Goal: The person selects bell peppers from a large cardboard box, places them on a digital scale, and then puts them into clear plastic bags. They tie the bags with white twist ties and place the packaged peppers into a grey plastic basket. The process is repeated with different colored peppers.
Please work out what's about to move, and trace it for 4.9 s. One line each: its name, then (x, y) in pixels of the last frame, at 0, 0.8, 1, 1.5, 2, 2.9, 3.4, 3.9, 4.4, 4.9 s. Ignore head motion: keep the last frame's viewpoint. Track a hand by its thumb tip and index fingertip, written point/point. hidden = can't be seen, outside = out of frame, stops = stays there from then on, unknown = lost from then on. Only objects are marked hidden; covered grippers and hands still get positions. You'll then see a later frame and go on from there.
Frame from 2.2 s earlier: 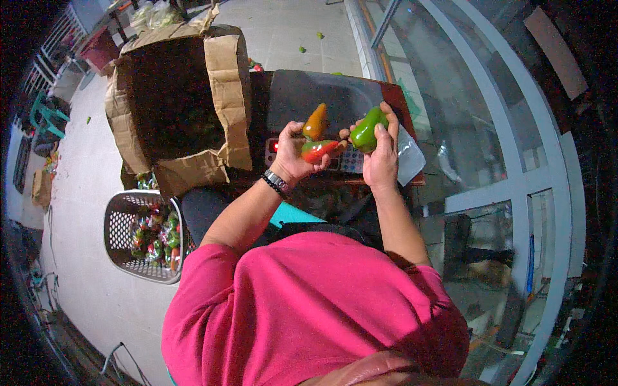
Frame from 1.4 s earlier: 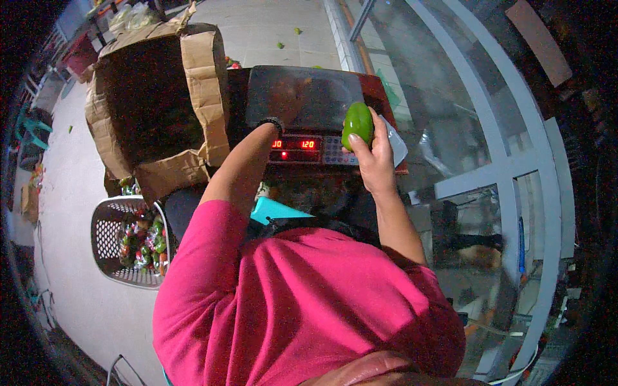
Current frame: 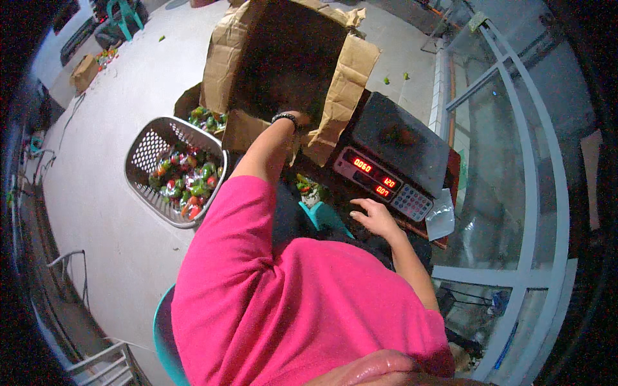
curved light green pepper: hidden (386, 163) (407, 165) (415, 183) (404, 192) hidden hidden hidden hidden hidden
small bright green pepper: hidden (366, 145) (372, 159) (373, 170) (370, 166) (409, 178) (411, 186) (413, 190) (411, 193) hidden
slender olive green pepper: hidden (337, 165) (342, 170) (344, 178) (341, 176) (367, 184) (383, 176) (392, 182) (386, 189) (392, 177)
left hand: (308, 123)/(302, 120) (347, 130)/(372, 134) (355, 138)/(376, 142) (359, 153)/(377, 154) (357, 154)/(375, 150) (363, 165)/(375, 172) (375, 169)/(387, 175) (389, 188)/(388, 166) (380, 171)/(391, 175) (385, 177)/(388, 168)
right hand: (352, 214)/(354, 200) (380, 173)/(391, 146) (410, 185)/(413, 160) (430, 180)/(413, 169) (414, 193)/(408, 175) (429, 174)/(409, 172) (424, 179)/(411, 171) (402, 187)/(407, 179) (399, 193)/(404, 183) (405, 178)/(399, 168)

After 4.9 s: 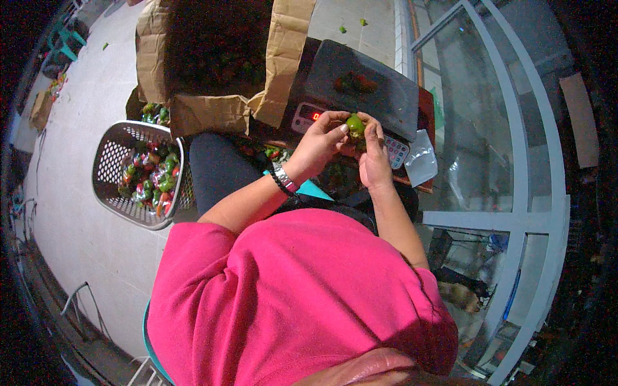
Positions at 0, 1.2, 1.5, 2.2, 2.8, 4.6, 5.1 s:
curved red-orange pepper: hidden hidden (224, 48) (373, 80) (377, 81) (414, 73) (383, 127)
left hand: (346, 127)/(349, 117) (246, 70)/(244, 63) (233, 66)/(221, 56) (341, 109)/(335, 93) (366, 76)/(361, 67) (247, 98)/(251, 85) (343, 116)/(354, 106)
right hand: (369, 126)/(362, 115) (387, 111)/(409, 93) (348, 142)/(360, 115) (369, 89)/(380, 83) (407, 80)/(402, 89) (422, 75)/(409, 71) (380, 143)/(404, 108)

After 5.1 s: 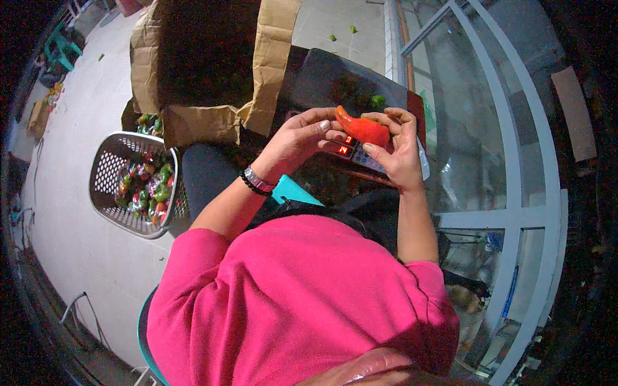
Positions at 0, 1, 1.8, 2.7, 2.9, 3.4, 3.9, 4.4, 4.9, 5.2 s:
curved red-orange pepper: (365, 129) (344, 146) (331, 151) hidden hidden hidden hidden hidden hidden hidden
orange and green pepper: hidden hidden hidden hidden hidden (318, 118) (345, 99) (368, 85) stops
left hand: (327, 121)/(339, 111) (330, 142)/(345, 126) (327, 147)/(335, 135) (218, 80)/(215, 76) (221, 72)/(220, 73) (285, 138)/(294, 124) (270, 132)/(283, 120) (214, 75)/(217, 73) (255, 75)/(252, 71) (234, 67)/(229, 67)
right hand: (364, 146)/(387, 110) (345, 163)/(368, 130) (339, 164)/(345, 138) (322, 171)/(322, 161) (312, 170)/(312, 161) (325, 124)/(320, 105) (373, 83)/(379, 71) (429, 171)/(441, 165) (410, 203)/(423, 200) (408, 194)/(422, 189)

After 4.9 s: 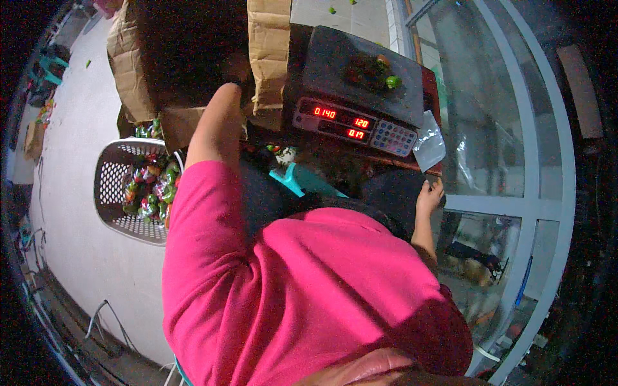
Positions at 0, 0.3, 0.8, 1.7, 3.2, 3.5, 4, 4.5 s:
small red pepper: hidden hidden (346, 111) (392, 66) stops
left hand: (250, 59)/(246, 55) (225, 55)/(220, 56) (331, 119)/(328, 100) (320, 136)/(310, 134) (309, 153)/(308, 145) (350, 160)/(349, 151) (388, 168)/(388, 163) (383, 159)/(384, 159)
right hand: (427, 181)/(439, 178) (426, 174)/(439, 168) (355, 128)/(357, 87) (448, 88)/(451, 84) (420, 145)/(424, 143) (419, 151)/(420, 151) (427, 151)/(429, 146) (421, 150)/(430, 140)

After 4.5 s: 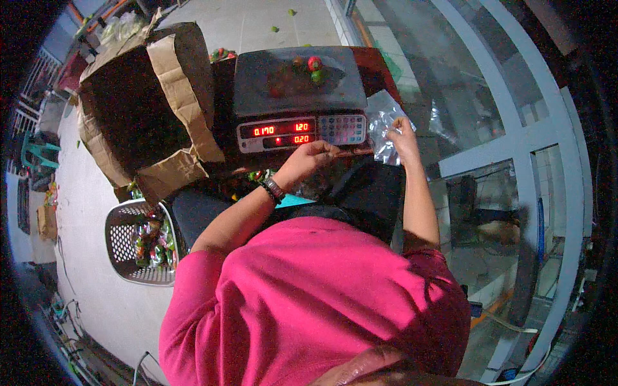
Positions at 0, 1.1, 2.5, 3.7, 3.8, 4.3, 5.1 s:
clear plastic bag: (386, 143) (355, 161) (182, 162) (265, 143) (254, 149) (267, 156) (276, 173)
bundle of clear plastic bags: hidden (377, 157) (321, 178) stops
left hand: (331, 155)/(335, 154) (328, 170)/(336, 168) (107, 184)/(113, 171) (227, 153)/(220, 137) (253, 161)/(252, 143) (247, 163)/(239, 140) (268, 186)/(270, 181)
right hand: (385, 133)/(391, 120) (391, 123)/(394, 113) (258, 129)/(257, 127) (306, 115)/(310, 118) (287, 143)/(293, 133) (306, 117)/(299, 138) (287, 163)/(271, 139)

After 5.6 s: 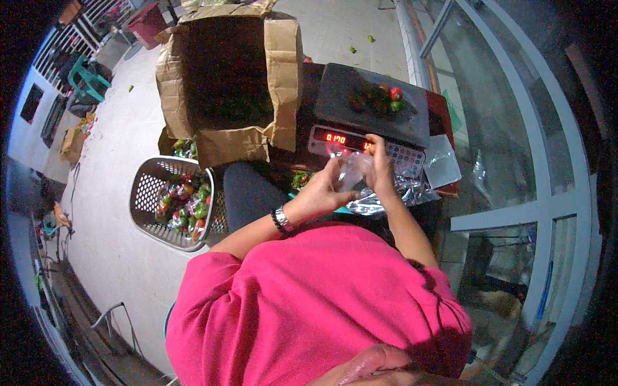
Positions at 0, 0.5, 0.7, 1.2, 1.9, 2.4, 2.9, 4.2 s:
small bright green pepper: (395, 106) (395, 106) (395, 106) (395, 106) hidden hidden (363, 88) hidden
orange and green pepper: (383, 91) (383, 91) (383, 91) (383, 91) hidden hidden (368, 76) hidden
small red pepper: (396, 94) (396, 94) (396, 94) (396, 94) hidden hidden (378, 66) hidden
clear plastic bag: (351, 170) (338, 163) (364, 156) (356, 144) (329, 139) (339, 121) (348, 100) (330, 91)
left hand: (355, 188)/(350, 166) (328, 160)/(334, 144) (357, 201)/(370, 184) (334, 144)/(346, 123) (319, 139)/(317, 122) (327, 121)/(319, 102) (340, 101)/(342, 106) (333, 74)/(338, 71)
right hand: (356, 158)/(367, 137) (362, 172)/(355, 167) (365, 153)/(372, 122) (385, 152)/(384, 127) (370, 83)/(385, 75) (380, 99)/(392, 97) (377, 95)/(371, 71) (324, 93)/(325, 96)

